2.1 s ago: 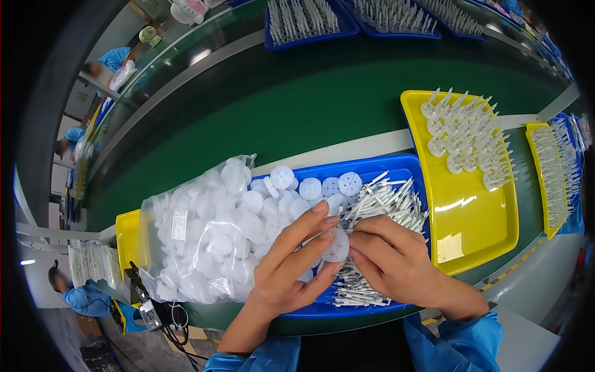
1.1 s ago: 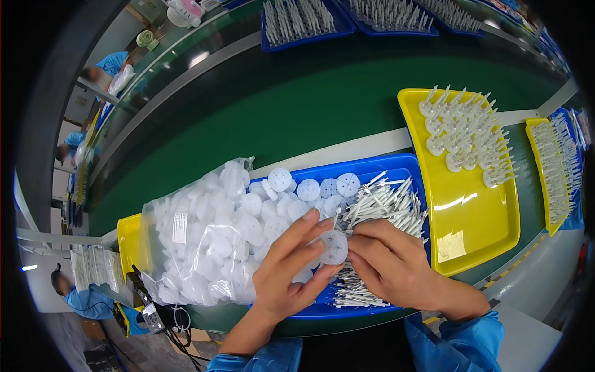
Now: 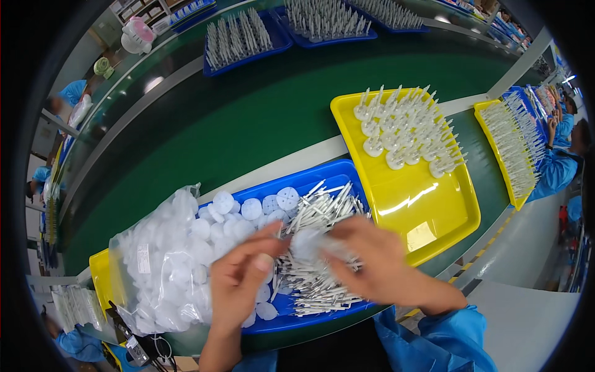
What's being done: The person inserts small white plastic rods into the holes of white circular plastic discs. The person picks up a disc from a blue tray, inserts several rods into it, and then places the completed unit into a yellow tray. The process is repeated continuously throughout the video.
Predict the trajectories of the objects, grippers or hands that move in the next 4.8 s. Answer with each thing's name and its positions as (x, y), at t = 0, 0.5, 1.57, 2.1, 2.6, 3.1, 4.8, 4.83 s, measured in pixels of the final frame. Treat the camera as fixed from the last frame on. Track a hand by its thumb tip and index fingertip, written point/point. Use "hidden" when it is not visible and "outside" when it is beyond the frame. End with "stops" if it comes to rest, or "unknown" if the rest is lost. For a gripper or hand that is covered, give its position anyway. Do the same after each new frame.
white perforated plastic disc: (307, 245) (380, 166) (374, 168) stops
white perforated plastic disc: hidden hidden (261, 240) (269, 247) (270, 248) (277, 259) (265, 257) (266, 258)
bunch of small white rods: hidden hidden (331, 232) (302, 249) (302, 254) (308, 251) (312, 245) (310, 244)
left hand: (264, 258)/(268, 239) (241, 245)/(233, 234) (253, 249)/(249, 216) (261, 258)/(261, 248) (266, 263)/(266, 249) (274, 273)/(274, 256) (269, 269)/(266, 236) (266, 267)/(265, 234)
right hand: (337, 247)/(334, 232) (397, 177)/(401, 175) (337, 240)/(331, 231) (303, 256)/(299, 243) (302, 261)/(299, 248) (298, 262)/(300, 257) (306, 260)/(298, 247) (309, 256)/(299, 243)

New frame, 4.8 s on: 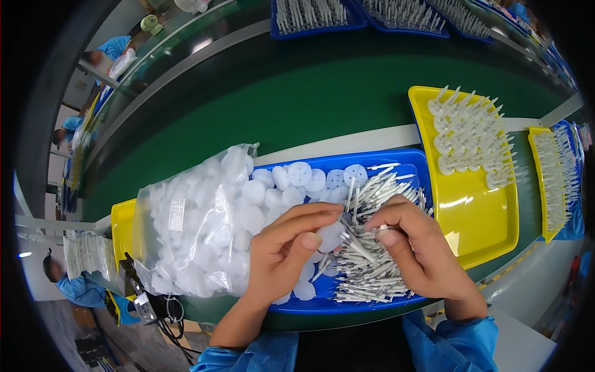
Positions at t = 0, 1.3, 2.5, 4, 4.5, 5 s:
white perforated plastic disc: (330, 235) (346, 240) (343, 241) (333, 233) stops
left hand: (326, 245)/(335, 210) (335, 260)/(343, 239) (346, 258)/(351, 228) (327, 254)/(327, 233) (328, 258)/(336, 240) (339, 258)/(335, 228)
right hand: (377, 241)/(372, 225) (359, 248)/(366, 242) (362, 248)/(360, 238) (357, 247)/(358, 236) (356, 247)/(360, 240) (353, 243)/(355, 234)

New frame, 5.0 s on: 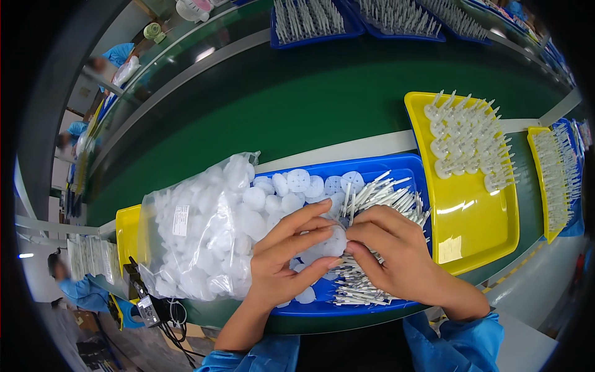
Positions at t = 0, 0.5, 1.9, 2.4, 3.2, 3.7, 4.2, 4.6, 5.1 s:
bunch of small white rods: hidden hidden (360, 236) (354, 243) (352, 246) (350, 246) hidden hidden hidden
left hand: (338, 261)/(333, 232) (339, 259)/(341, 246) (319, 247)/(325, 232) (323, 254)/(323, 235) (323, 254)/(326, 237) (328, 259)/(331, 241) (335, 262)/(334, 239) (340, 268)/(333, 245) (328, 264)/(324, 231)
right hand: (350, 247)/(352, 238) (352, 249)/(351, 237) (366, 240)/(358, 231) (360, 253)/(357, 243) (361, 252)/(359, 246) (355, 255)/(356, 244) (355, 249)/(356, 240) (354, 253)/(353, 240) (354, 263)/(348, 247)

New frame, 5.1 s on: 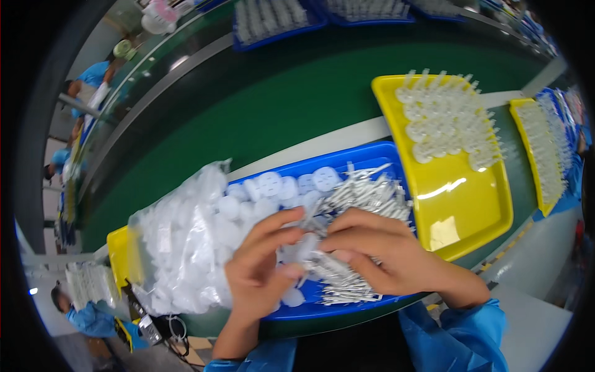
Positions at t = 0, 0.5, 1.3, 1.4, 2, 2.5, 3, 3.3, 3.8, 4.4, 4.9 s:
white perforated plastic disc: (301, 248) (463, 169) (464, 163) stops
white perforated plastic disc: hidden hidden hidden hidden (257, 235) (293, 241) (298, 226) (299, 229) (297, 233) (306, 238) (314, 247)
bunch of small white rods: hidden hidden hidden hidden (361, 198) (332, 241) (360, 228) (345, 242) (349, 244) (349, 247) (351, 266)
left hand: (307, 267)/(298, 234) (272, 237)/(260, 212) (258, 238)/(258, 219) (260, 231)/(260, 216) (246, 238)/(255, 230) (282, 240)/(287, 225) (286, 234)/(288, 217) (285, 236)/(290, 224) (295, 251)/(290, 234) (307, 260)/(301, 237) (309, 270)/(310, 250)
right hand: (335, 263)/(324, 247) (470, 173)/(473, 175) (344, 205)/(336, 196) (342, 210)/(337, 201) (351, 209)/(346, 205) (317, 235)/(307, 247) (335, 236)/(330, 222) (335, 243)/(329, 229) (339, 246)/(333, 230) (331, 248)/(330, 237) (332, 250)/(336, 243)

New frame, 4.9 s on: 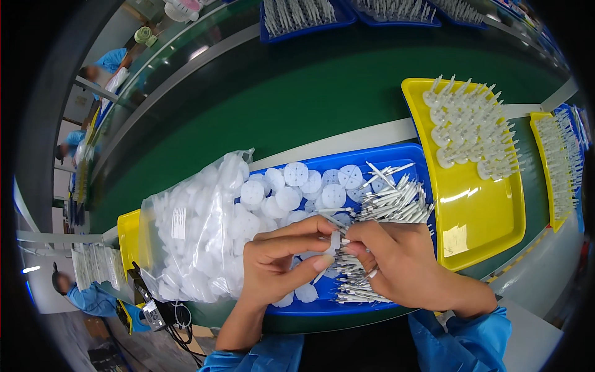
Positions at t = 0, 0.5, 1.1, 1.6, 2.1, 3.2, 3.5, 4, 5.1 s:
white perforated plastic disc: (334, 244) (320, 240) (332, 241) (317, 232) (320, 238) stops
bunch of small white rods: (370, 266) (406, 242) (379, 261) (390, 228) (385, 238) hidden hidden hidden (382, 239)
left hand: (327, 267)/(331, 247) (328, 259)/(320, 226) (337, 260)/(335, 228) (308, 244)/(320, 213) (314, 255)/(314, 236) (333, 258)/(327, 232) (335, 259)/(328, 231) (334, 259)/(332, 238) (316, 253)/(320, 236)
right hand: (351, 248)/(357, 242) (365, 237)/(369, 226) (353, 249)/(349, 235) (367, 233)/(359, 222) (359, 242)/(357, 234) (349, 245)/(350, 233) (348, 248)/(348, 236) (350, 248)/(348, 237) (358, 241)/(360, 233)

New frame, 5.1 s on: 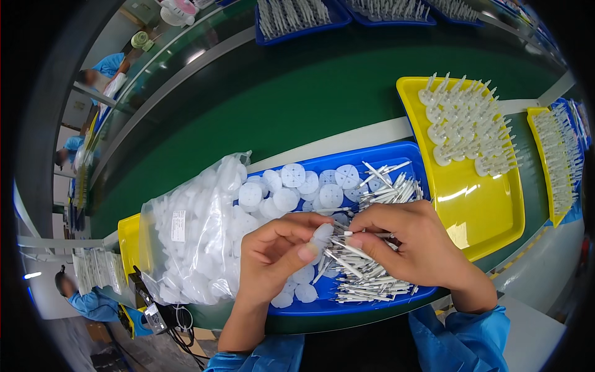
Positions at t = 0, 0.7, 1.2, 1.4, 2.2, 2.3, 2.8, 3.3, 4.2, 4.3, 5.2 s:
white perforated plastic disc: (322, 237) (334, 241) (328, 239) (331, 237) (324, 232) (326, 233) (325, 235) (331, 245) (328, 241) (327, 242) (469, 168)
bunch of small white rods: (379, 237) hidden hidden hidden (367, 224) (365, 225) (382, 239) (376, 250) hidden hidden hidden
left hand: (314, 252)/(317, 236) (327, 262)/(331, 242) (336, 261)/(327, 235) (336, 259)/(331, 239) (311, 243)/(321, 212) (315, 243)/(322, 218) (318, 251)/(321, 233) (325, 262)/(329, 243) (331, 258)/(332, 245) (331, 258)/(332, 244) (300, 266)/(304, 248)
right hand: (355, 240)/(357, 232) (353, 247)/(356, 239) (350, 245)/(349, 234) (349, 245)/(349, 234) (367, 232)/(363, 212) (366, 237)/(360, 218) (360, 244)/(359, 234) (354, 253)/(358, 242) (350, 248)/(348, 236) (350, 247)/(345, 234) (476, 179)/(481, 177)

